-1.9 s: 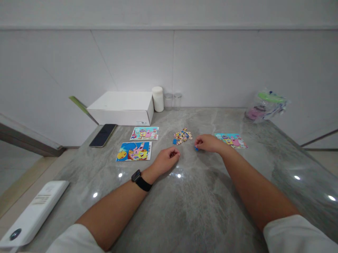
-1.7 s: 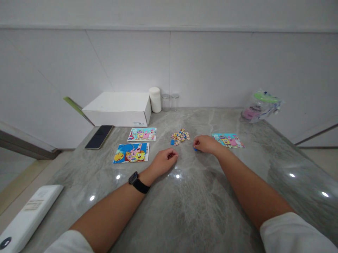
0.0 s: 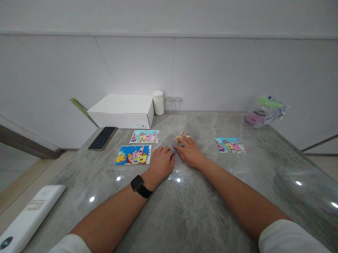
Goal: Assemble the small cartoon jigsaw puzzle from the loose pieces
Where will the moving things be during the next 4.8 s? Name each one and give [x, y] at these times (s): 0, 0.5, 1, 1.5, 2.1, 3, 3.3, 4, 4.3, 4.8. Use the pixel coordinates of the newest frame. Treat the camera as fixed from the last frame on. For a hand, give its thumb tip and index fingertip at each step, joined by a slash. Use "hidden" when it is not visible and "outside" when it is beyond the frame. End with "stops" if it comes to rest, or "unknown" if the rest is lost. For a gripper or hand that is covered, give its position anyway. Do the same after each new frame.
blue puzzle piece: hidden [179, 154] [199, 139] [195, 152] [196, 154] stops
left hand: [174, 156]/[175, 154] [169, 154]/[169, 154] [174, 157]/[176, 154] [177, 160]/[180, 158] [188, 174]/[193, 163] [193, 175]/[194, 162] stops
right hand: [179, 152]/[173, 147] [180, 156]/[177, 154] [200, 138]/[199, 138] [196, 153]/[194, 153] [199, 156]/[195, 154] [196, 158]/[193, 156] stops

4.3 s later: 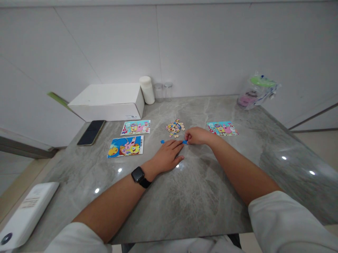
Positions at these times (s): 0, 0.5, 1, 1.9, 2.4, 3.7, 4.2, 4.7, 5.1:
blue and white patterned puzzle piece: hidden hidden hidden hidden hidden [182, 126] [172, 133] [168, 135] [169, 136]
left hand: [184, 158]/[185, 147] [184, 158]/[186, 146] [184, 158]/[186, 146] [184, 158]/[186, 147] [159, 142]/[161, 137] [163, 143]/[165, 140] [167, 138]/[167, 138] stops
right hand: [189, 143]/[186, 142] [188, 143]/[186, 142] [188, 143]/[186, 142] [189, 143]/[185, 142] [191, 141]/[188, 140] [184, 127]/[184, 128] [172, 134]/[171, 130] [170, 138]/[167, 133] [169, 137]/[167, 134]

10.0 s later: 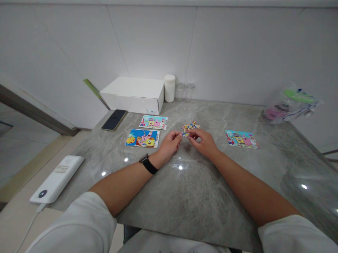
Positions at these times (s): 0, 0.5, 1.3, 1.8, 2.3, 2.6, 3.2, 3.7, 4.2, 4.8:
blue and white patterned puzzle piece: [185, 134] [185, 137] [185, 136] [185, 137] [185, 137] [185, 137] [186, 137] [194, 138] [197, 152] [197, 157]
left hand: [184, 134]/[181, 137] [185, 136]/[183, 139] [184, 136]/[182, 139] [184, 135]/[182, 140] [185, 135]/[182, 139] [184, 135]/[182, 139] [184, 136]/[183, 139] [186, 141]/[187, 137] [195, 158]/[195, 151] [195, 161]/[195, 156]
right hand: [189, 137]/[186, 134] [187, 139]/[186, 135] [187, 139]/[185, 136] [187, 140]/[186, 136] [187, 140]/[186, 136] [187, 140]/[186, 136] [188, 140]/[187, 136] [196, 142]/[195, 138] [199, 157]/[199, 153] [198, 161]/[197, 156]

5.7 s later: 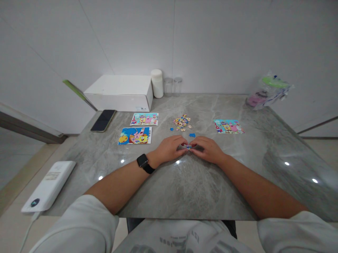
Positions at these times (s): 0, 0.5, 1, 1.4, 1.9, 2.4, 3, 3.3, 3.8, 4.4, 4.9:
blue and white patterned puzzle piece: [189, 147] [189, 148] [190, 152] [189, 152] [189, 155] stops
left hand: [187, 151]/[187, 146] [187, 151]/[187, 146] [186, 153]/[188, 149] [185, 152]/[188, 149] [182, 149]/[187, 148] [183, 148]/[186, 147] [184, 144]/[181, 146] [184, 144]/[180, 147] [180, 142]/[182, 144] stops
right hand: [190, 150]/[190, 147] [191, 150]/[190, 147] [193, 155]/[191, 153] [192, 155]/[190, 153] [192, 157]/[190, 154] [192, 157]/[189, 155] [200, 133]/[197, 134] [196, 111]/[193, 112] [189, 113]/[189, 115] [192, 120]/[191, 118] [194, 117]/[194, 119]

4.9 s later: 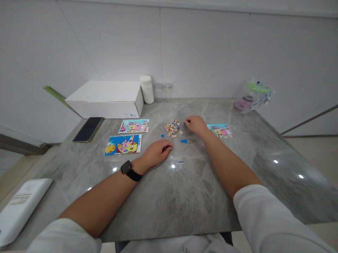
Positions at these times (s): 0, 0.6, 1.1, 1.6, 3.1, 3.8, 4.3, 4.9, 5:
mostly blue patterned puzzle piece: hidden hidden hidden [182, 124] [174, 122] stops
left hand: [170, 149]/[173, 150] [165, 141]/[167, 138] [168, 128]/[168, 125] [163, 126]/[164, 126] [174, 123]/[173, 125] [176, 123]/[173, 126] stops
right hand: [185, 123]/[185, 124] [181, 126]/[177, 124] [180, 124]/[178, 123] [185, 123]/[181, 123] [174, 122]/[175, 124] stops

